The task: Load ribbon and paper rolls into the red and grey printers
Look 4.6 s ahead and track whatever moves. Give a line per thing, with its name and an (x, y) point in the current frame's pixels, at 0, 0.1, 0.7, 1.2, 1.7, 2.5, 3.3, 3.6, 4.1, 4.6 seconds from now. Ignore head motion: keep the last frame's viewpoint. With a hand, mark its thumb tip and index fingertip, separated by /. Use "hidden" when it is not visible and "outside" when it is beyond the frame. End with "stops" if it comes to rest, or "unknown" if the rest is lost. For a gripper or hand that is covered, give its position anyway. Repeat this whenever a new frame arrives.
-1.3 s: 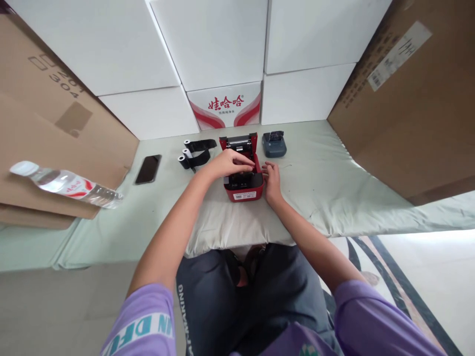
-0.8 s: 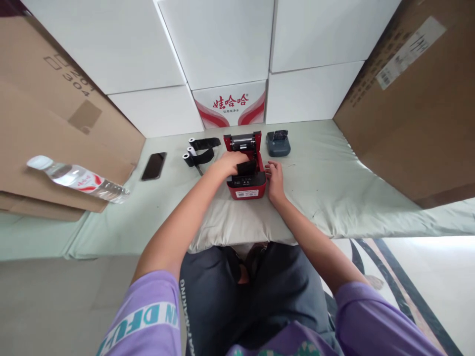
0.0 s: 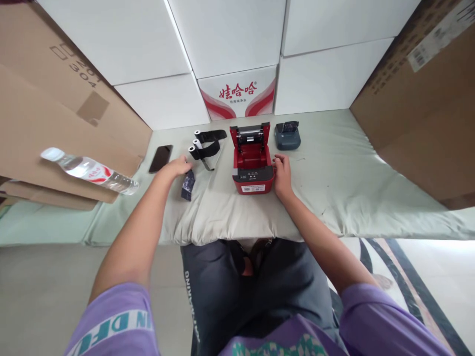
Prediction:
wide black ribbon roll: (196, 157) (196, 157) (195, 158) (222, 161) (254, 167) (253, 171) (244, 120) stops
left hand: (194, 166)/(189, 166) (194, 159)/(187, 158) (190, 158)/(190, 153) (226, 152)/(220, 139) (248, 161)/(260, 147) (251, 181)/(255, 171) (229, 157)/(230, 147) (236, 161)/(236, 147) (238, 166)/(236, 148) (238, 172)/(241, 163)
right hand: (276, 157)/(275, 157) (277, 158)/(275, 157) (276, 157)/(274, 157) (276, 157)/(275, 157) (276, 156)/(275, 157) (278, 153)/(276, 152) (265, 144)/(262, 142) (264, 155)/(259, 143) (263, 157)/(258, 146) (254, 190)/(264, 155)

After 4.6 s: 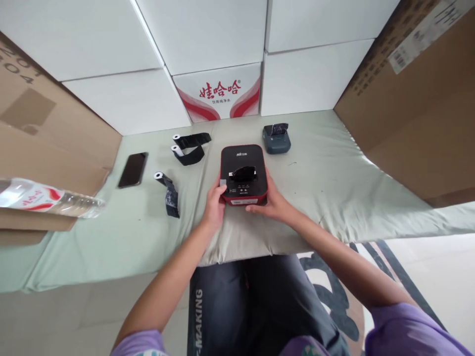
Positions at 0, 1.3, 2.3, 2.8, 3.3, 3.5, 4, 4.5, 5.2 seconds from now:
red and black printer: (243, 176) (231, 137) stops
small grey printer: (276, 139) (275, 139) (242, 183) stops
left hand: (226, 184)/(229, 173) (227, 163)/(228, 167) (226, 189)/(228, 177) (226, 196)/(229, 186) (225, 195)/(229, 182) (225, 195)/(230, 184) (225, 193)/(227, 179) (225, 192)/(232, 180) (223, 192)/(235, 187)
right hand: (246, 206)/(254, 163) (266, 149)/(289, 129) (231, 199)/(256, 162) (231, 196)/(254, 160) (236, 189)/(260, 159) (235, 187)/(259, 158) (242, 182)/(256, 160) (254, 173)/(257, 161) (257, 166)/(259, 157)

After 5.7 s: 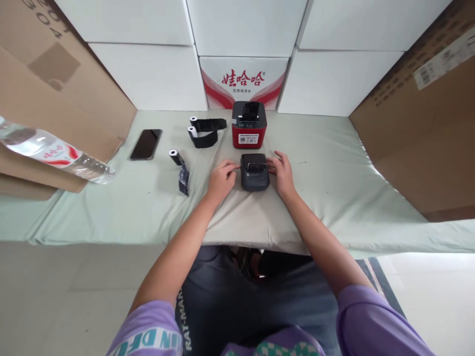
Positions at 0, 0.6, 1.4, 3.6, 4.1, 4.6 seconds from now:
black roll with curled tail: (203, 138) (203, 138) (203, 138) (197, 136) (211, 120) (252, 172)
left hand: (230, 172)/(240, 167) (228, 165)/(232, 155) (231, 159)/(233, 147) (199, 138)/(190, 131) (194, 114)/(184, 111) (239, 167)/(239, 161)
right hand: (273, 156)/(272, 150) (266, 160)/(264, 152) (264, 161)/(261, 155) stops

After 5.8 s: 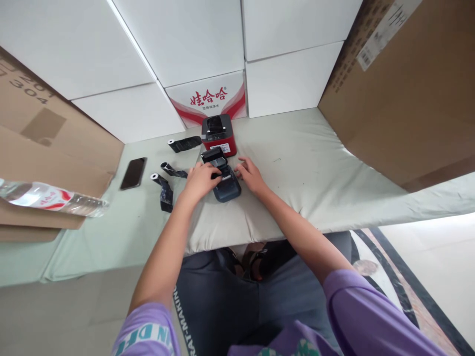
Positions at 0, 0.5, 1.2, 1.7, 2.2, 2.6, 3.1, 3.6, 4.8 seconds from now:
red and black printer: (219, 134) (219, 134) (219, 134) (219, 134) (219, 134) (219, 134) (219, 134) (219, 134) (215, 155)
small grey printer: (225, 181) (225, 181) (224, 183) (227, 183) (227, 184) (223, 184) (254, 148) (257, 137) (258, 140)
black roll with curled tail: (222, 175) (225, 183) (257, 124) stops
left hand: (219, 177)/(221, 174) (231, 201)/(223, 174) (204, 173)/(209, 168) (216, 178)/(214, 170) (216, 178)/(210, 167) (207, 175)/(206, 168) (209, 177)/(209, 171) (211, 176)/(210, 169) (217, 173)/(197, 155)
right hand: (235, 164)/(236, 160) (235, 165)/(236, 161) (222, 154)/(221, 147) (224, 170)/(220, 166) (223, 171)/(219, 164) (220, 201)/(234, 170) (247, 162)/(262, 142) (251, 148)/(268, 133) (231, 171)/(232, 156)

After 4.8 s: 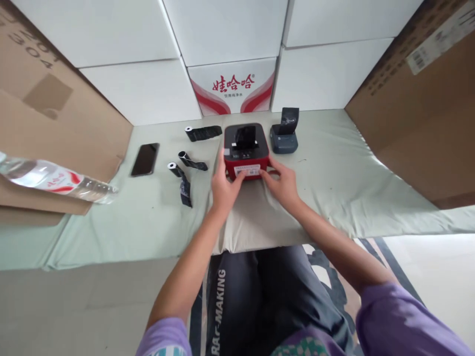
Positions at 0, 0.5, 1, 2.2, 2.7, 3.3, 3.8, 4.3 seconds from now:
red and black printer: (246, 151) (249, 169) (249, 170) (245, 169) stops
wide black ribbon roll: (246, 138) (246, 138) (246, 138) (248, 171) (247, 162) (196, 150) stops
black roll with straight tail: (203, 133) (203, 133) (203, 133) (203, 133) (203, 133) (203, 133) (202, 132) (171, 103)
left hand: (246, 171)/(224, 148) (227, 175)/(223, 159) (228, 173)/(219, 157) (240, 170)/(248, 166) (224, 156)/(222, 150) (191, 142)/(185, 142) (196, 139)/(188, 132) (187, 118)/(176, 123)
right hand: (259, 170)/(260, 154) (276, 150)/(269, 144) (276, 148)/(269, 150) (271, 149)/(266, 155) (268, 150)/(263, 158) stops

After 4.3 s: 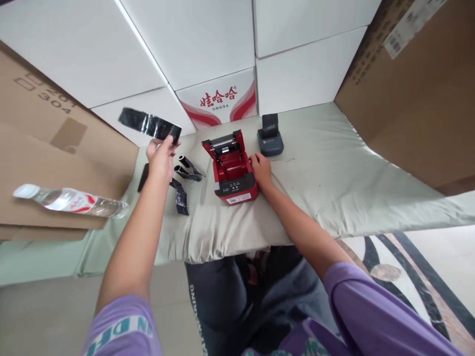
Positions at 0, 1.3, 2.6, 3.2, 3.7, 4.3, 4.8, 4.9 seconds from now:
red and black printer: (233, 173) hidden (233, 177) (233, 178) (224, 133) (231, 143) stops
small grey printer: (270, 141) (270, 141) (270, 141) (270, 141) (270, 141) (270, 141) (263, 164) (260, 178)
black roll with straight tail: (156, 127) (226, 183) (206, 138) stops
left hand: (174, 136)/(166, 141) (180, 180)/(215, 171) (213, 173)/(211, 164) (218, 180)/(218, 168) (214, 145)/(215, 135) (212, 148)/(217, 144) (216, 151)/(216, 153) (217, 151)/(216, 155)

